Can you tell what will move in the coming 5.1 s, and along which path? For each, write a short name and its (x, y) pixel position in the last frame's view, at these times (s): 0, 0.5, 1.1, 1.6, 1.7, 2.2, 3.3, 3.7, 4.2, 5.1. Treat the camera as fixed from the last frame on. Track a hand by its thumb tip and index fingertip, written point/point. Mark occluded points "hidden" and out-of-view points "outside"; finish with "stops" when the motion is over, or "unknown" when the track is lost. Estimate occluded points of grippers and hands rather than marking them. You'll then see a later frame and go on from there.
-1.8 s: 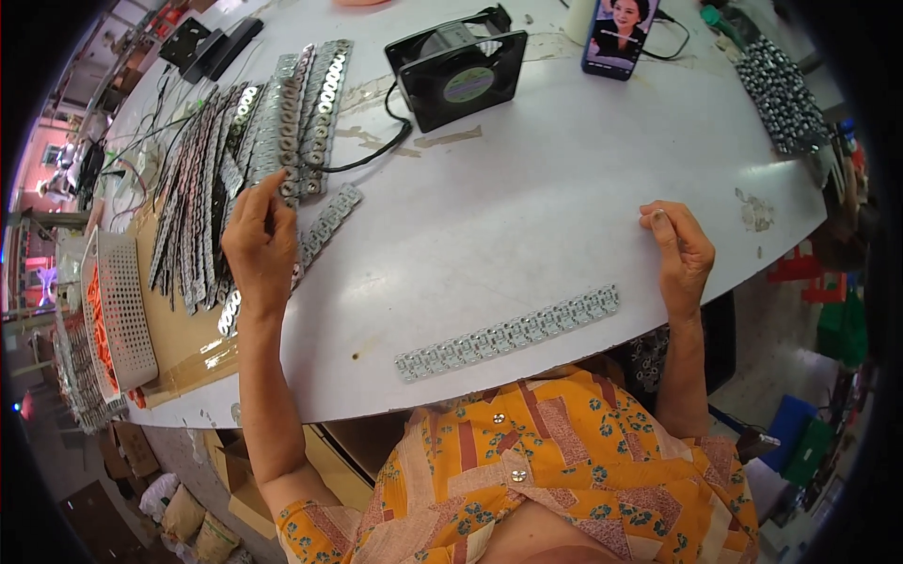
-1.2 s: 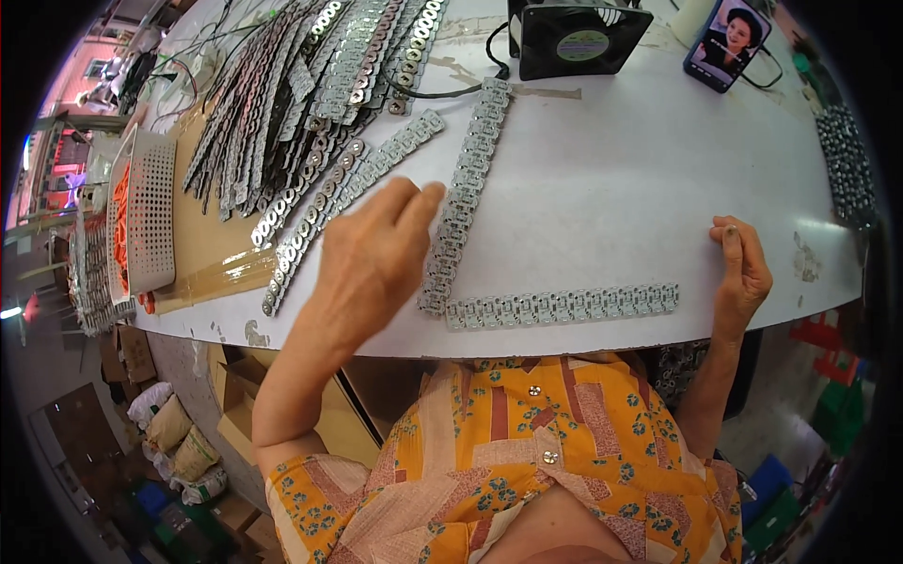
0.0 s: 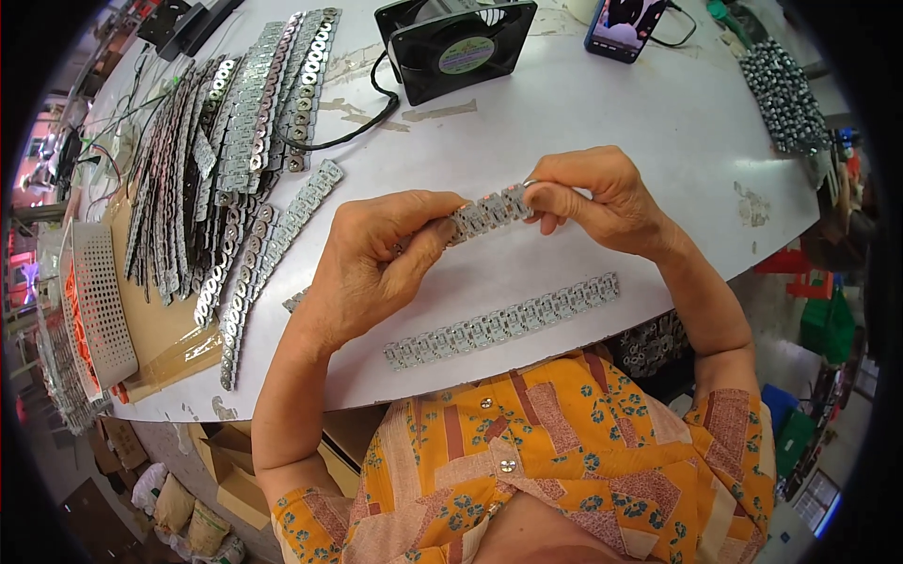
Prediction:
strip of small circuit boards: (473, 221) (462, 211) (411, 203) (323, 277) (330, 276) (324, 274) (420, 219) (454, 225) (454, 221) (328, 282)
small circuit board piece: hidden hidden (492, 156) (479, 170) (480, 162) (497, 187) (518, 228) stops
small circuit board piece: hidden hidden hidden hidden hidden hidden hidden hidden (489, 208) (483, 175)
left hand: (443, 229)/(455, 209) (451, 217)/(452, 212) (445, 192)/(447, 178) (440, 184)/(447, 167) (448, 191)/(452, 172) (443, 194)/(460, 168) (460, 210)/(467, 206) (457, 228)/(457, 229) (457, 222)/(458, 228) (442, 203)/(456, 179)
right hand: (528, 193)/(531, 209) (494, 196)/(507, 207) (494, 138)/(495, 182) (480, 153)/(492, 194) (483, 145)/(496, 187) (488, 156)/(503, 161) (486, 214)/(510, 208) (481, 230)/(507, 221) (484, 178)/(500, 221) (479, 156)/(500, 194)

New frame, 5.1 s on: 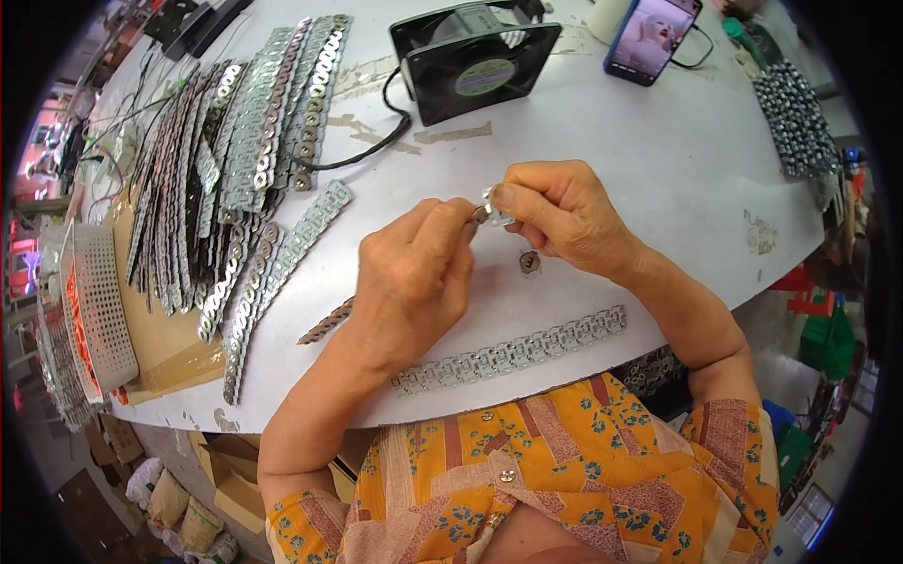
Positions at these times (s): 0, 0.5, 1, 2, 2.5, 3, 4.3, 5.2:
strip of small circuit boards: (336, 316) (429, 248) (431, 257) (333, 317) (333, 311) (341, 314) (473, 212) (470, 263)
small circuit board piece: (497, 206) (501, 242) (490, 269) stops
small circuit board piece: hidden hidden hidden (495, 208) (493, 198) (484, 202) (486, 227) (499, 244)
left hand: (455, 236)/(470, 213) (456, 243)/(461, 229) (471, 250)/(470, 252) (452, 225)/(463, 209) (453, 224)/(462, 205) (458, 229)/(467, 219) (434, 238)/(465, 204) (461, 240)/(464, 256)
right hand: (495, 189)/(514, 228) (499, 211)/(523, 216) (495, 248)/(515, 248) (490, 210)/(512, 241) (493, 190)/(510, 229) (488, 186)/(505, 225) (493, 217)/(511, 228) (495, 209)/(514, 254)

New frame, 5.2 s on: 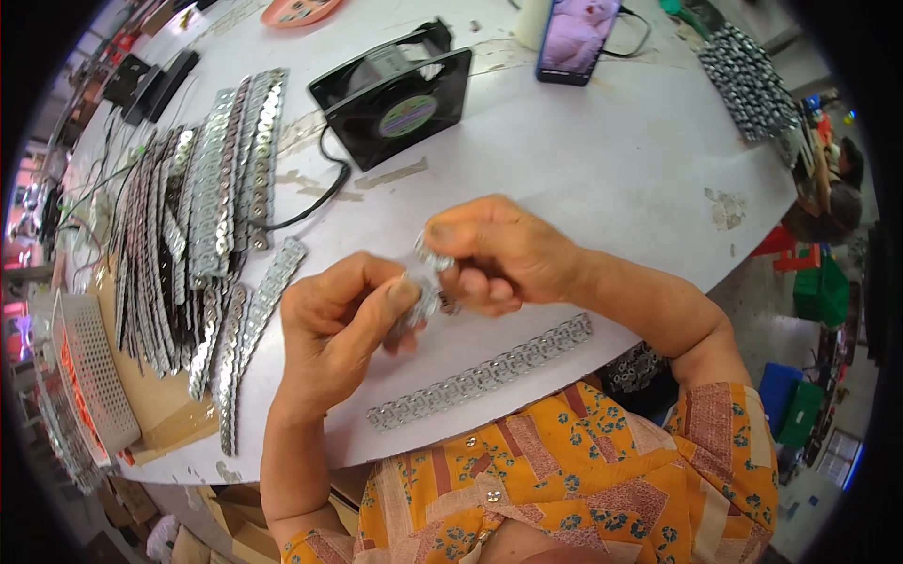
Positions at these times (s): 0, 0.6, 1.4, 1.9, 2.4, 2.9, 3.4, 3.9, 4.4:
strip of small circuit boards: (413, 303) (300, 367) (306, 359) (418, 296) (399, 247) (402, 251) (397, 246) (421, 290) (406, 248)
small circuit board piece: (432, 255) (426, 240) (485, 288) stops
small circuit board piece: hidden hidden hidden (429, 270) (424, 251) (424, 240) (433, 259) hidden hidden
left hand: (401, 283)/(408, 297) (391, 262)/(394, 247) (422, 280)/(424, 274) (415, 290)/(415, 298) (392, 268)/(391, 251) (390, 267)/(395, 252) (385, 278)/(397, 242) (424, 287)/(424, 292) (401, 266)/(401, 250)
right hand: (428, 248)/(456, 288) (433, 234)/(454, 267) (446, 258)/(466, 261) (427, 253)/(452, 289) (426, 243)/(451, 274) (423, 236)/(448, 266) (439, 247)/(463, 255) (439, 276)/(460, 281) (432, 218)/(448, 256)

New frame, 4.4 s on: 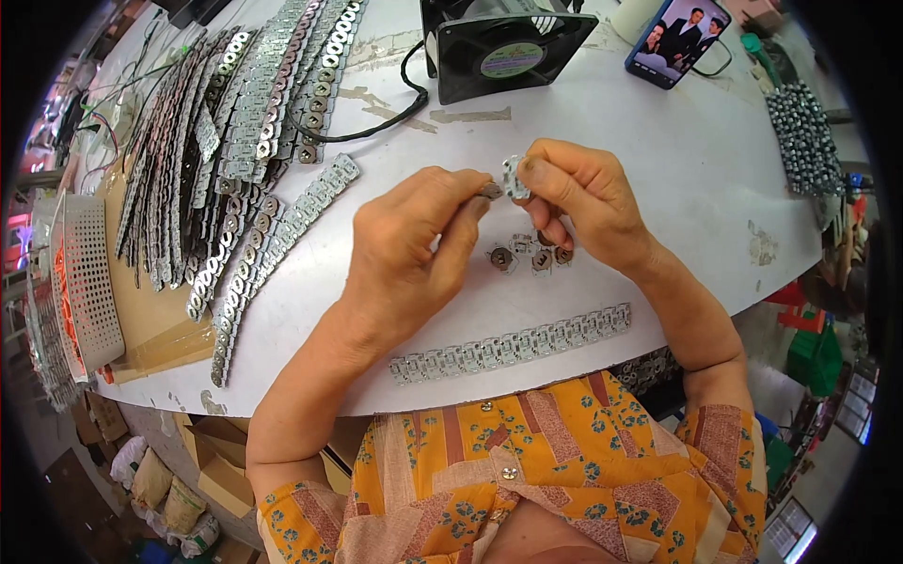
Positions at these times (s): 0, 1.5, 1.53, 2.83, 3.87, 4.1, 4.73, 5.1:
strip of small circuit boards: (487, 190) (464, 234) (464, 234) (490, 183) (477, 217) (488, 252) (474, 230) (460, 231)
left hand: (476, 209)/(482, 191) (484, 233)/(492, 228) (486, 236)/(493, 231) (467, 198)/(487, 171) (489, 229)/(488, 224) (496, 212)/(494, 243) (487, 190)/(496, 210) (474, 206)/(478, 198)
right hand: (522, 168)/(526, 211) (520, 230)/(543, 239) (518, 230)/(542, 239) (518, 179)/(539, 211) (509, 230)/(530, 230) (521, 204)/(542, 247) (526, 163)/(527, 213) (517, 180)/(522, 221)

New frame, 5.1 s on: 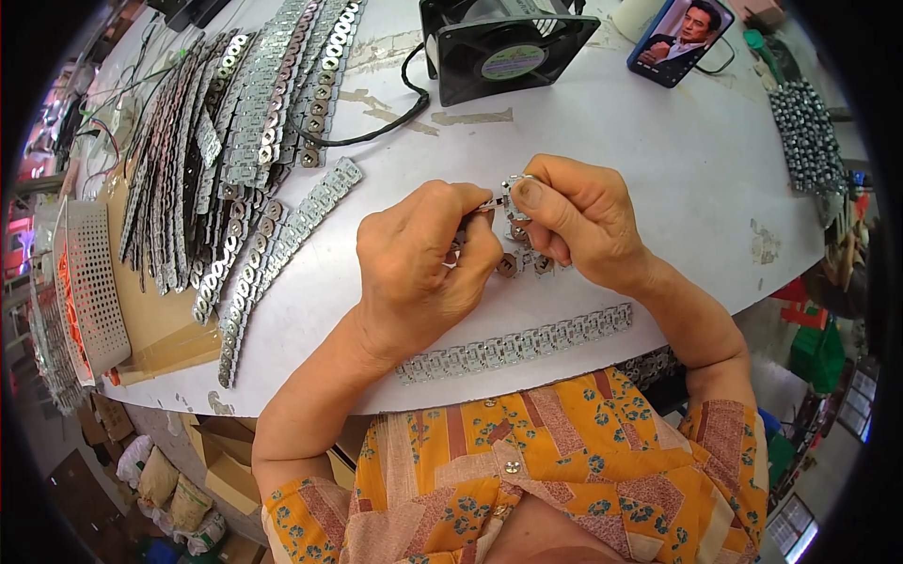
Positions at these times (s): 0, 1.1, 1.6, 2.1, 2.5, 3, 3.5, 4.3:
strip of small circuit boards: (463, 237) (470, 190) (464, 192) (456, 186) (506, 209) (481, 224) (474, 246) (494, 196)
small circuit board piece: (516, 197) (502, 176) (511, 166) (518, 185) hidden hidden hidden hidden
left hand: (477, 212)/(480, 205) (467, 188)/(469, 184) (470, 187)/(469, 181) (461, 183)/(467, 171) (494, 223)/(494, 220) (503, 225)/(503, 237) (499, 205)/(505, 224) (488, 190)/(489, 203)
right hand: (520, 186)/(525, 226) (501, 173)/(520, 204) (508, 159)/(526, 192) (518, 183)/(533, 215) (524, 201)/(544, 223) (516, 213)/(538, 232) (509, 209)/(534, 221) (519, 171)/(530, 212)

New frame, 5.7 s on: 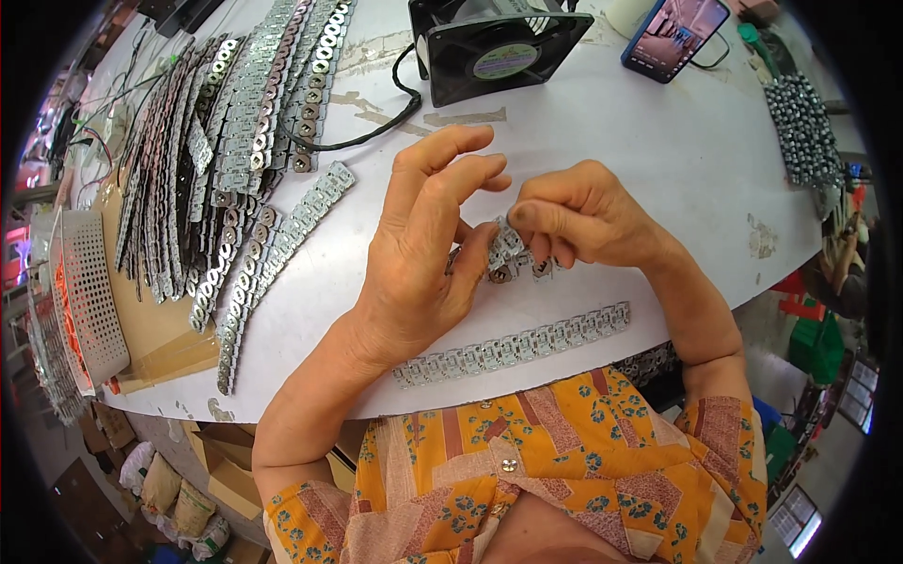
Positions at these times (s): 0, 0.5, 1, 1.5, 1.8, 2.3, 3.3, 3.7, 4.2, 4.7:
strip of small circuit boards: (502, 245) (513, 243) (517, 261) (482, 222) (473, 234) (473, 231) (463, 193) (482, 192) (477, 175) (500, 209)
small circuit board piece: hidden hidden hidden hidden hidden hidden (521, 171) (515, 183) (511, 199) hidden
left hand: (475, 226)/(499, 156) (481, 232)/(511, 186) (495, 246)/(529, 218) (498, 234)/(493, 221) (497, 237)/(494, 228) (494, 245)/(497, 230) (485, 198)/(485, 190) (475, 203)/(483, 186) (477, 198)/(487, 177) (499, 224)/(507, 210)
right hand: (516, 217)/(537, 249) (525, 213)/(537, 252) (517, 252)/(523, 275) (523, 217)/(540, 218) (527, 232)/(542, 226) (527, 235)/(539, 232) (529, 163)/(526, 200) (520, 177)/(528, 211) (526, 197)/(539, 213) (547, 203)/(545, 208)

